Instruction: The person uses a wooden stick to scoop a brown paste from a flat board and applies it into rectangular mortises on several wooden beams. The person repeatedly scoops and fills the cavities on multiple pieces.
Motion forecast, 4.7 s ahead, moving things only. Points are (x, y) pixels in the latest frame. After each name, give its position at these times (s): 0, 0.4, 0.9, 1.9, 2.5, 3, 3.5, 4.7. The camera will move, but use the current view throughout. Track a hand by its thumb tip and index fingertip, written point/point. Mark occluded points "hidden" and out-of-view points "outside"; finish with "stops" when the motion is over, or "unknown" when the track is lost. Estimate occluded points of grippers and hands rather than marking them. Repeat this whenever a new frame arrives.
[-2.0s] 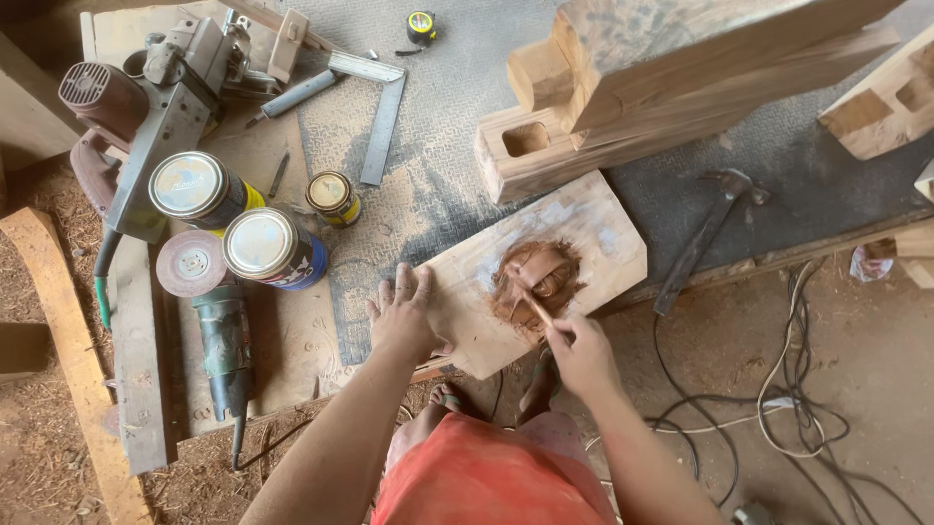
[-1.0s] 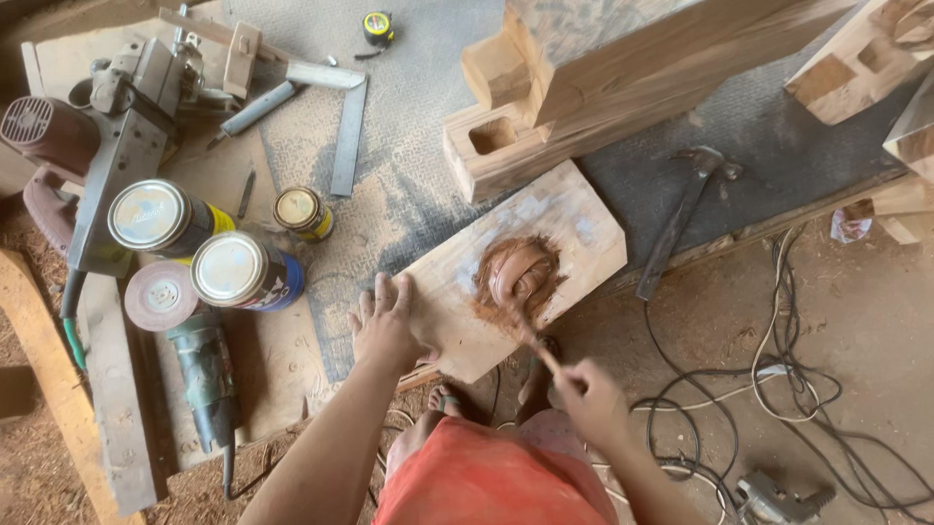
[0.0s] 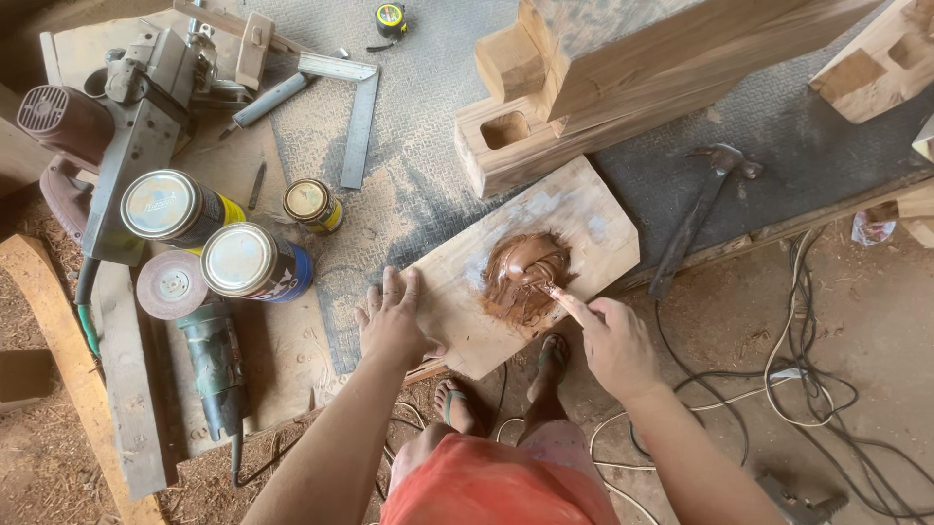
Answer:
wooden mixing stick: (571, 302) (548, 330) (550, 315) (558, 377) (660, 316) (665, 302) (696, 344) (704, 321)
flat wooden board with brown paste: (515, 268) (515, 268) (515, 268) (509, 260) (558, 269) (611, 272) (602, 266) (601, 269)
left hand: (441, 358)/(412, 269) (443, 353)/(411, 266) (446, 351)/(414, 264) (445, 333)/(400, 310) (521, 332)/(524, 342) (600, 335)/(601, 344) (580, 334)/(580, 342) (579, 336)/(579, 338)
right hand: (587, 332)/(573, 301) (560, 356)/(559, 328) (558, 345)/(565, 323) (565, 362)/(560, 398) (673, 352)/(657, 336) (659, 335)/(657, 322) (709, 375)/(691, 366) (715, 347)/(703, 339)

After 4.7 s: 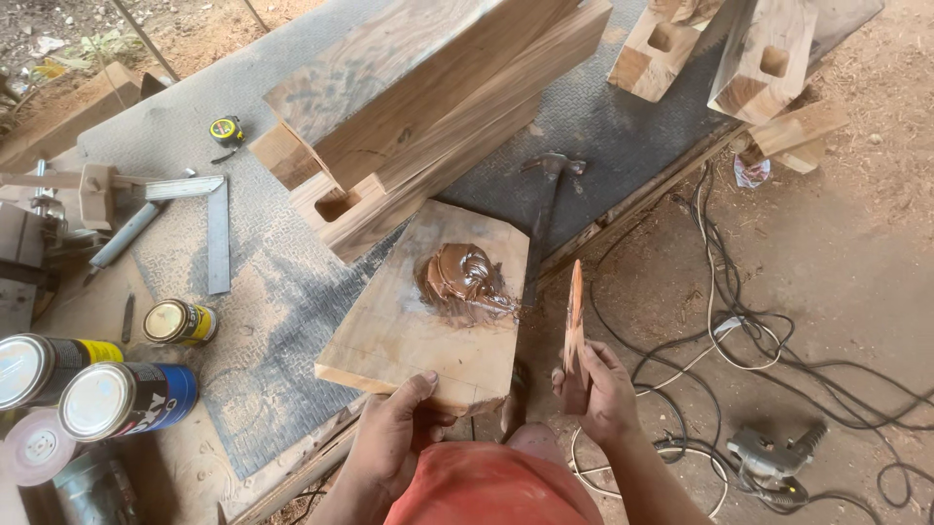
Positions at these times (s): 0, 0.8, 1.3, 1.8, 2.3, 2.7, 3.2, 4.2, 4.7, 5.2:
wooden mixing stick: (575, 327) (542, 359) (552, 320) (529, 356) (566, 340) (554, 315) (539, 362) (533, 314) (575, 331) (527, 310)
right hand: (590, 349)/(579, 344) (553, 388)/(547, 380) (557, 345)/(551, 331) (531, 388)/(532, 370) (582, 360)/(566, 353) (564, 340)/(556, 328) (554, 383)/(547, 373) (534, 346)/(539, 323) (586, 357)/(575, 344) (528, 331)/(527, 312)

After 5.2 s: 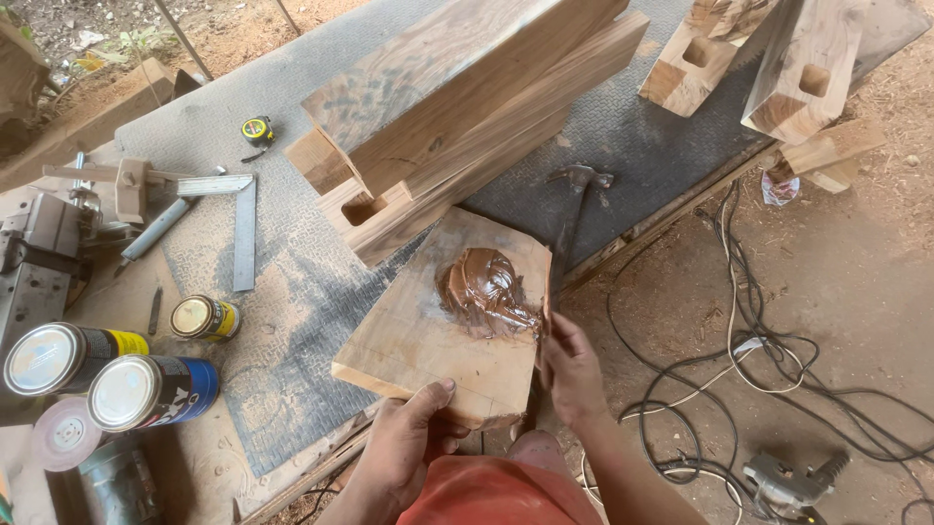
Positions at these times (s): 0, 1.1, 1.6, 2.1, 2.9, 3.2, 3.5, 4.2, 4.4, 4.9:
wooden mixing stick: (547, 316) (543, 321) (585, 364) (548, 327) (575, 342) (543, 324) (552, 399) (565, 360) (576, 330) (543, 347)
left hand: (443, 386)/(454, 392) (442, 382)/(453, 386) (443, 378)/(454, 383) (446, 382)/(458, 394) (441, 381)/(454, 390) (442, 384)/(452, 398) (438, 387)/(451, 396) (427, 410)/(439, 425) (426, 414)/(438, 427) (421, 416)/(429, 428)
right hand: (547, 338)/(546, 318) (545, 348)/(540, 328) (595, 390)/(584, 380) (559, 360)/(551, 350) (582, 367)/(575, 353) (534, 360)/(536, 346) (563, 434)/(565, 417) (591, 380)/(592, 368) (592, 347)/(596, 336) (564, 363)/(569, 356)

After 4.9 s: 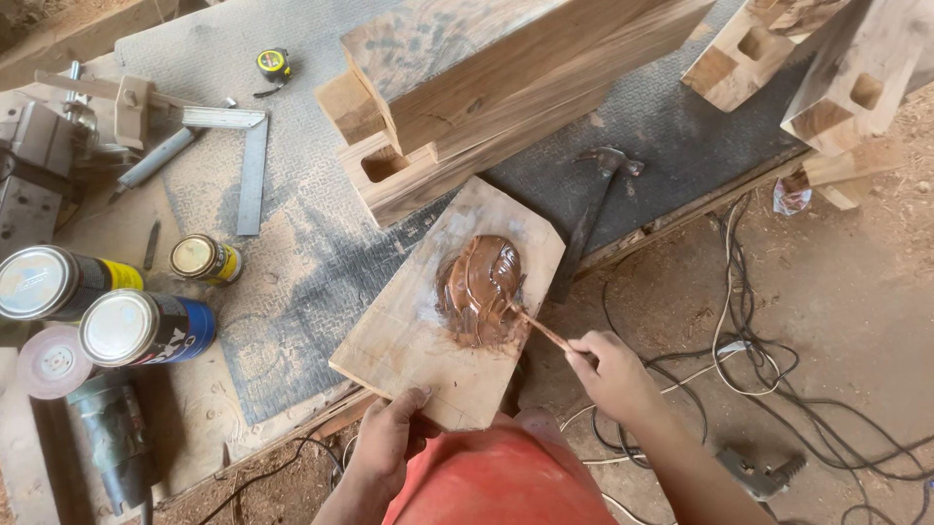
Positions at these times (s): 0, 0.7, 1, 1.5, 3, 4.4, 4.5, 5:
wooden mixing stick: (552, 335) (515, 369) (538, 330) (523, 348) (536, 334) (539, 325) (533, 347) (543, 402)
flat wooden board with brown paste: (452, 306) (435, 310) (432, 311) (430, 304) (448, 300) stops
left hand: (423, 391)/(429, 403) (402, 385)/(417, 383) (405, 387)/(418, 399) (405, 380)/(418, 386) (434, 355)/(446, 377) (434, 360)/(446, 388) (432, 360)/(446, 389) (418, 371)/(430, 387)
right hand: (572, 354)/(576, 347) (537, 384)/(542, 380) (553, 348)/(558, 336) (529, 378)/(538, 367) (532, 359)/(529, 347) (530, 351)/(529, 340) (528, 371)/(530, 359) (576, 432)/(575, 421)

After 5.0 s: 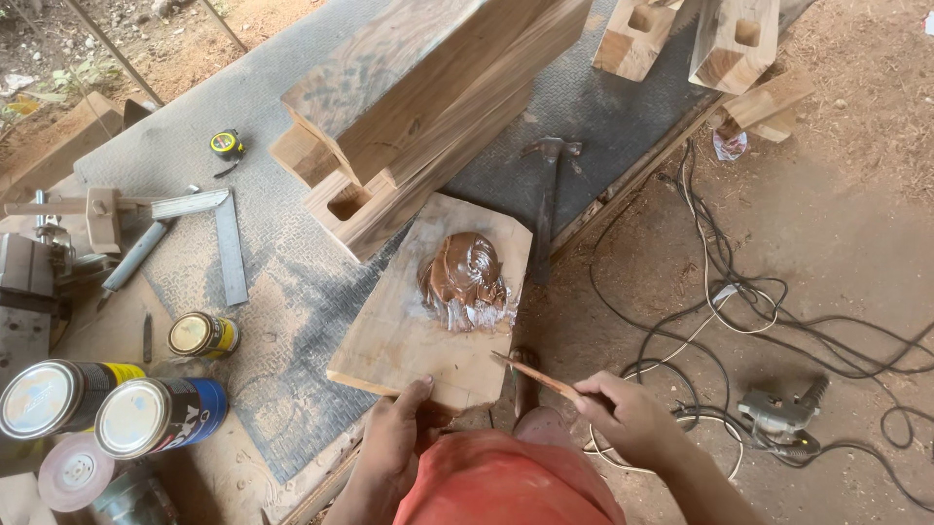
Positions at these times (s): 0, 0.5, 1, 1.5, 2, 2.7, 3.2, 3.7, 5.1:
wooden mixing stick: (547, 381) (498, 385) (499, 317) (490, 265) (471, 277) (438, 331) (445, 354) (454, 354) outside
flat wooden board with brown paste: (439, 303) (427, 322) (421, 325) (416, 322) (405, 324) stops
left hand: (422, 380)/(438, 393) (387, 409)/(396, 418) (380, 420)/(381, 429) (382, 417)/(357, 430) (391, 424)/(339, 426) (354, 462)/(322, 434) unknown
right hand: (584, 399)/(581, 390) (526, 394)/(531, 389) (516, 323)/(526, 320) (502, 269)/(505, 254) (490, 291)/(482, 276) (470, 342)/(452, 327) (465, 366)/(474, 362) (474, 361)/(490, 366) outside

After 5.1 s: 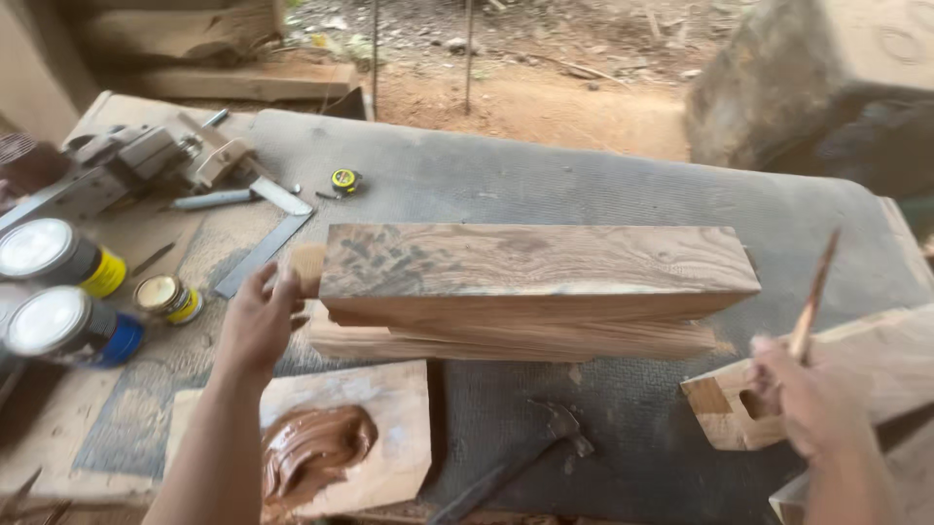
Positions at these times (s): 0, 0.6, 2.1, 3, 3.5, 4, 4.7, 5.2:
wooden mixing stick: (810, 309) (770, 240) hidden (720, 304) hidden hidden hidden hidden
wooden beam with tenon ends and gray stain: (533, 270) (537, 284) (538, 213) stops
wooden beam with mortise and notched end: (533, 335) (533, 335) (533, 335) (533, 335) (533, 309) (533, 285) (613, 421) hidden
claw hammer: (511, 464) (511, 464) hidden (522, 456) (259, 306) (223, 231) (252, 280) (252, 280)
left hand: (291, 271)/(279, 264) (304, 249)/(305, 248) (370, 294)/(360, 285) (483, 484)/(473, 466) (254, 370)/(252, 368) (257, 258)/(225, 238) (458, 369)/(449, 331) (486, 462)/(486, 439)
right hand: (757, 342)/(753, 357) (742, 264)/(730, 277) (709, 290)/(709, 298) (682, 331)/(705, 329) unknown

